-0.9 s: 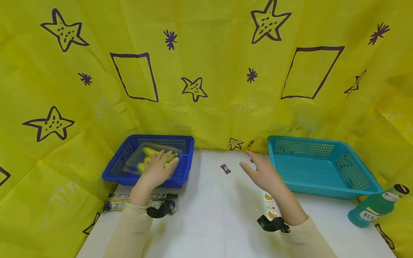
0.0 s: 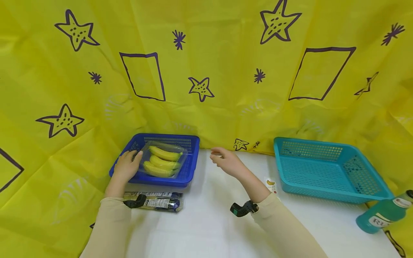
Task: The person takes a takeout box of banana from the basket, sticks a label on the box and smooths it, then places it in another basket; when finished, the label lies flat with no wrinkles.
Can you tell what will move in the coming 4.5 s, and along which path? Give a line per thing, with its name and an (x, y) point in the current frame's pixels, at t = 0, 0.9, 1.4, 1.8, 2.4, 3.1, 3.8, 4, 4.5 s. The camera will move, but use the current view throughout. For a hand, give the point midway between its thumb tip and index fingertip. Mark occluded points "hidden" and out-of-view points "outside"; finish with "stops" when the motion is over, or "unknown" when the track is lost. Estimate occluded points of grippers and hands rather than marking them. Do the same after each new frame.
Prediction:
left hand: (141, 151) (122, 160) stops
right hand: (213, 152) (194, 150) (190, 151) (185, 149) (181, 149) (180, 152) stops

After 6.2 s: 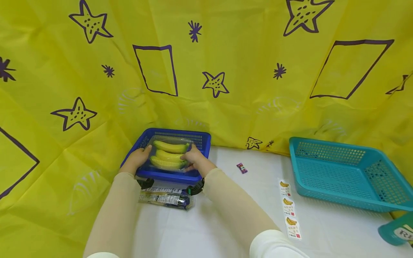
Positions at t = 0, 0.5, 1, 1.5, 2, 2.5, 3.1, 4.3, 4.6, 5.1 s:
clear plastic box of bananas: (169, 154) (169, 147) (176, 143) (185, 144) (205, 149) (221, 158) (233, 167) (245, 185) stops
left hand: (149, 148) (149, 140) (153, 134) (162, 135) (181, 140) (197, 150) (210, 156) (223, 174) (224, 176) (225, 178)
right hand: (190, 150) (190, 144) (198, 140) (212, 141) (233, 146) (251, 155) (265, 164) (277, 182) stops

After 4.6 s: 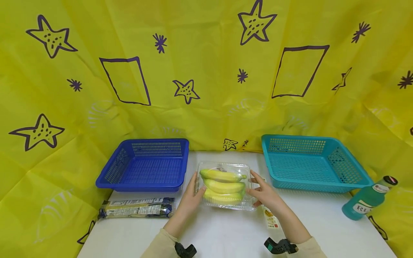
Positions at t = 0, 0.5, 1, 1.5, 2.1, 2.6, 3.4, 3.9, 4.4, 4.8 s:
left hand: (202, 179) (203, 180) (203, 179) (202, 179) (202, 178) (202, 178) (201, 178) (203, 175) (223, 178) (243, 188)
right hand: (251, 180) (250, 181) (251, 180) (250, 179) (252, 179) (262, 183) (269, 191) stops

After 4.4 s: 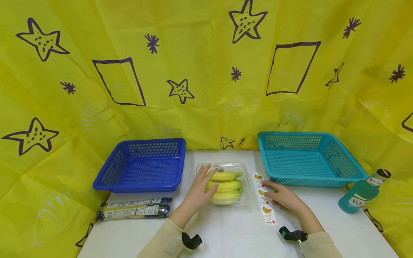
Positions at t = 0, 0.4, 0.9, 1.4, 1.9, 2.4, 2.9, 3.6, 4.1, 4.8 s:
left hand: (220, 176) (239, 186) (261, 205) (268, 220) (271, 227) (270, 229) stops
right hand: (266, 189) (266, 189) (266, 189) (266, 189) (266, 190) (266, 190) (266, 190) (266, 201) stops

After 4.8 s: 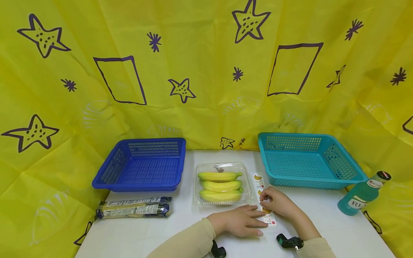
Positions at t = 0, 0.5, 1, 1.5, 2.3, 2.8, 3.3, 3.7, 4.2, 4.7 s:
white banana label sticker: (263, 196) (263, 196) (263, 196) (263, 196) (263, 197) (265, 194) (266, 190) (267, 189) (266, 187) (264, 186)
right hand: (265, 203) (265, 203) (266, 200) (265, 203) (268, 197) (271, 192) (275, 190) (276, 188) (276, 186) (272, 186)

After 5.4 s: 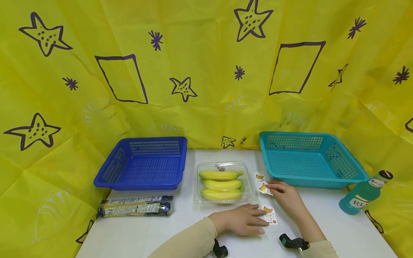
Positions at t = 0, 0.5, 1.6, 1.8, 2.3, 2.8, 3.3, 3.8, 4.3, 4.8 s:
white banana label sticker: (265, 188) (265, 188) (265, 188) (265, 188) (266, 187) (265, 186) (265, 187) (261, 181) (254, 176) (241, 170)
left hand: (269, 229) (269, 229) (214, 172) (209, 171) (203, 169) stops
right hand: (271, 188) (271, 188) (272, 188) (272, 187) (272, 186) (272, 185) (271, 187) (268, 179) (258, 171) (245, 168)

